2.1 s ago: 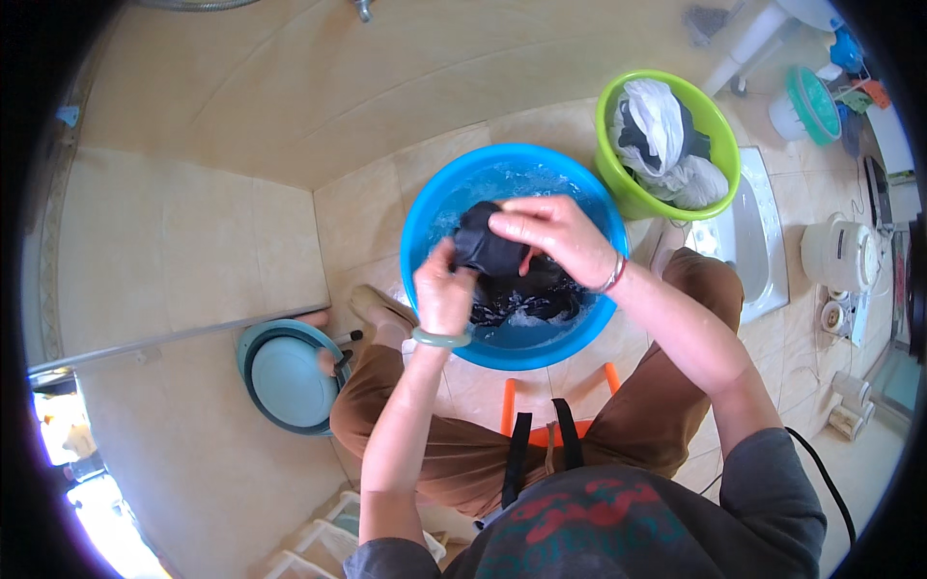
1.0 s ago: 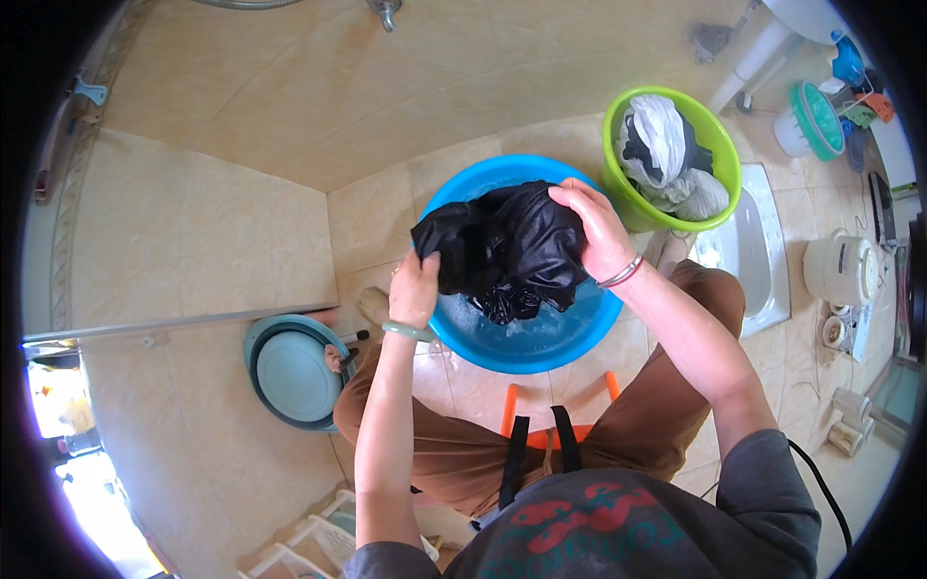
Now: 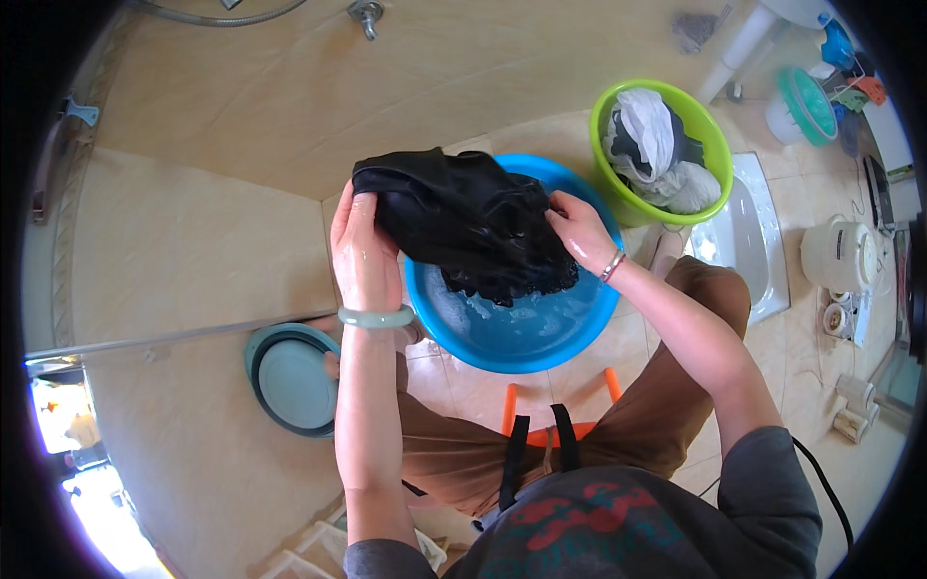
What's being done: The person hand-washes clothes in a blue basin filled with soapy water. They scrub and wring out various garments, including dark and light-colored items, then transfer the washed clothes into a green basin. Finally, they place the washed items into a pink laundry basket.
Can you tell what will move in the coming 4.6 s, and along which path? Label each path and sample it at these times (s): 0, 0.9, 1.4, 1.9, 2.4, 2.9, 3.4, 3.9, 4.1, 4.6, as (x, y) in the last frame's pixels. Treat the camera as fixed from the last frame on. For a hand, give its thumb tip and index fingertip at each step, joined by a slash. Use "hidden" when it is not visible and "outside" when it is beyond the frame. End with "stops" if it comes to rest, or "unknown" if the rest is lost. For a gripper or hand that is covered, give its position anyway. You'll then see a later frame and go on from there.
wet black garment: (471, 224) (521, 249) (491, 260) (511, 229) (525, 263) (536, 289) (529, 310) (519, 314) (516, 302) (529, 268)
left hand: (359, 190)/(377, 170) (523, 250)/(504, 223) (447, 233)/(448, 214) (472, 308)/(496, 305) (510, 290)/(534, 273) (521, 309)/(554, 302) (526, 305)/(542, 297) (503, 324)/(526, 305) (508, 322)/(537, 325) (555, 296)/(562, 295)
right hand: (545, 213)/(545, 212) (531, 244)/(527, 224) (517, 267)/(506, 214) (538, 203)/(542, 182) (543, 342)/(541, 302) (559, 278)/(550, 258) (526, 315)/(514, 260) (547, 353)/(520, 360) (539, 346)/(530, 343) (511, 261)/(514, 239)

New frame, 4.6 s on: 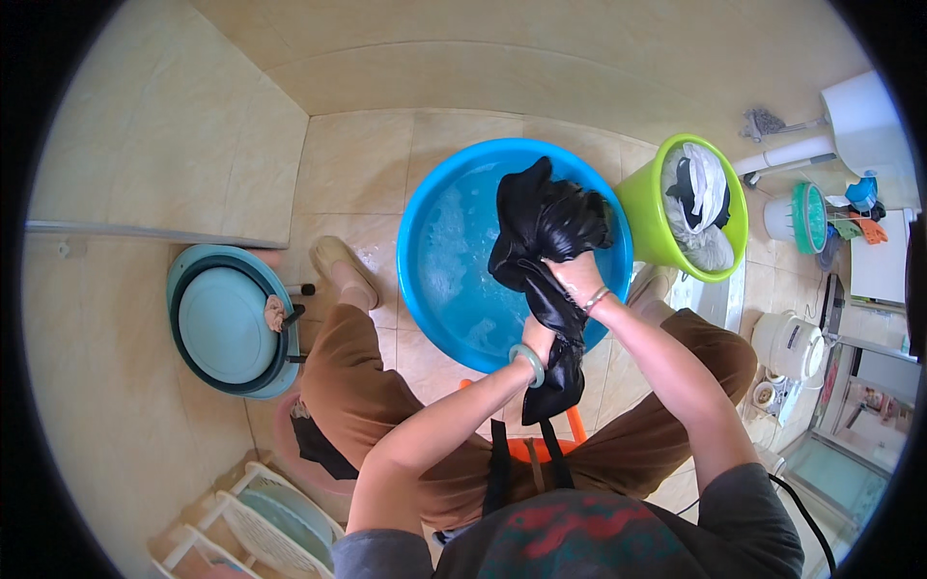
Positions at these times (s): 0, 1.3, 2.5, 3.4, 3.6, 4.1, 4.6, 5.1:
wet black garment: (550, 268) (539, 342) (538, 320) (570, 348) (563, 355) (550, 348) (561, 349) (564, 357)
left hand: (566, 304)/(567, 305) (559, 311)/(574, 305) (536, 275)/(555, 291) (580, 325)/(596, 321) (575, 338)/(583, 318) (560, 314)/(565, 296) (573, 307)/(574, 286) (572, 295)/(605, 306)
right hand: (542, 256)/(548, 234) (569, 236)/(548, 230) (561, 281)/(566, 253) (634, 262)/(578, 222) (577, 270)/(578, 251) (551, 254)/(556, 236) (577, 229)/(548, 216) (647, 252)/(575, 221)

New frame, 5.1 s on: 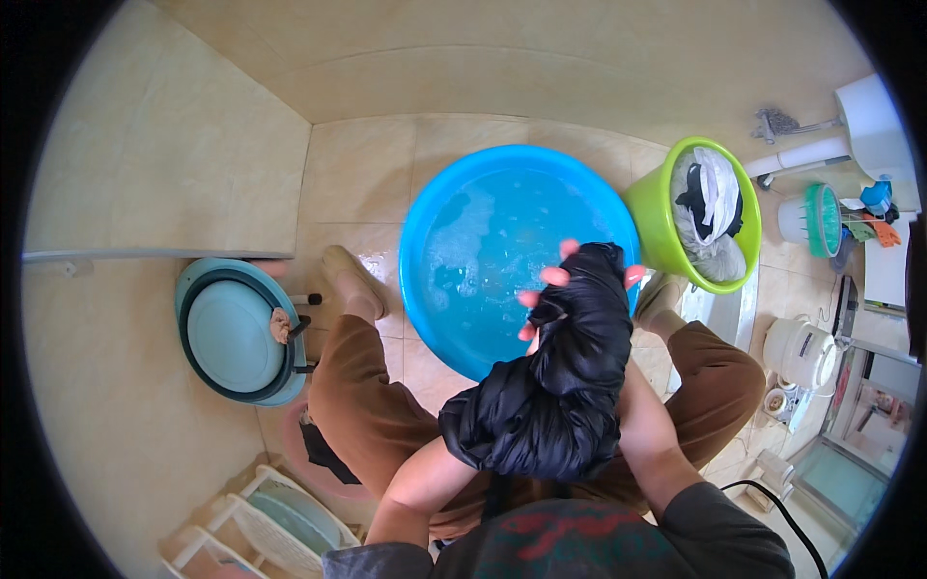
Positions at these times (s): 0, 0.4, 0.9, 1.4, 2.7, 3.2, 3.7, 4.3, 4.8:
wet black garment: (558, 379) (557, 397) (562, 403) (547, 393) (560, 396) (549, 405) (506, 352) (528, 288) (517, 273)
left hand: (568, 313)/(602, 325) (575, 329)/(613, 343) (627, 365)/(620, 341) (590, 341)/(584, 324) (613, 345)/(609, 339) (594, 349)/(589, 334) (549, 288)/(578, 291) (475, 245)/(545, 254) (497, 276)/(505, 242)
right hand: (644, 272)/(567, 241) (620, 272)/(591, 267) (587, 271)/(579, 282) (554, 275)/(551, 287) (582, 267)/(564, 271) (560, 282)/(558, 300) (533, 399)/(519, 346) (556, 354)/(579, 343) (617, 258)/(582, 248)

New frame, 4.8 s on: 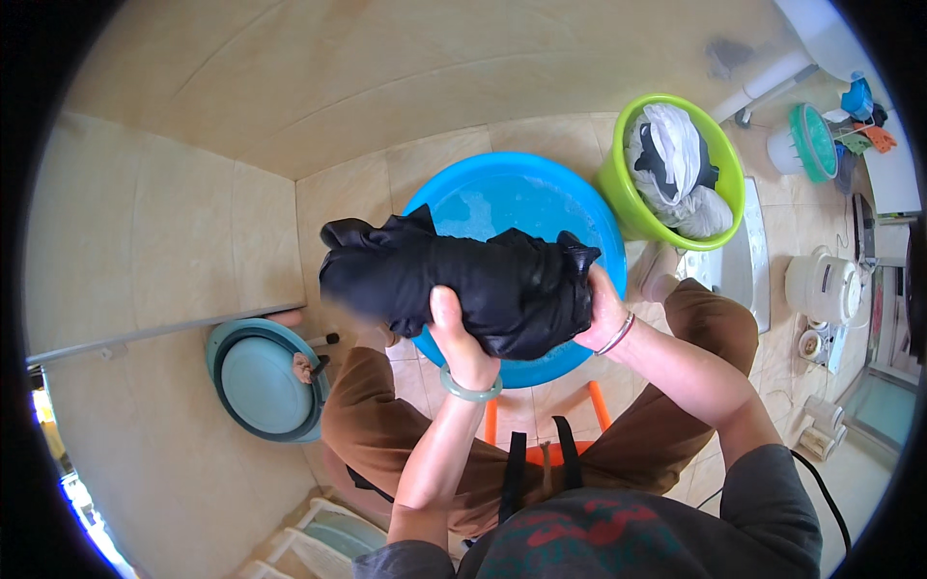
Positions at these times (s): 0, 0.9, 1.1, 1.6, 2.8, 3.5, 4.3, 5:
wet black garment: (466, 285) (586, 421) (584, 423) (505, 257) (708, 173) (673, 183) (686, 176) (686, 176)
left hand: (436, 294)/(451, 259) (579, 405)/(604, 395) (574, 409)/(600, 397) (540, 272)/(525, 249) (662, 229)/(696, 194) (652, 217)/(689, 212) (390, 297)/(415, 269) (388, 484)/(392, 475)
right hand: (567, 247)/(530, 245) (491, 322)/(480, 324) (484, 328)/(486, 331) (544, 270)/(523, 269) (681, 200)/(698, 188) (678, 149)/(684, 144) (461, 205)/(415, 229) (378, 425)/(397, 424)

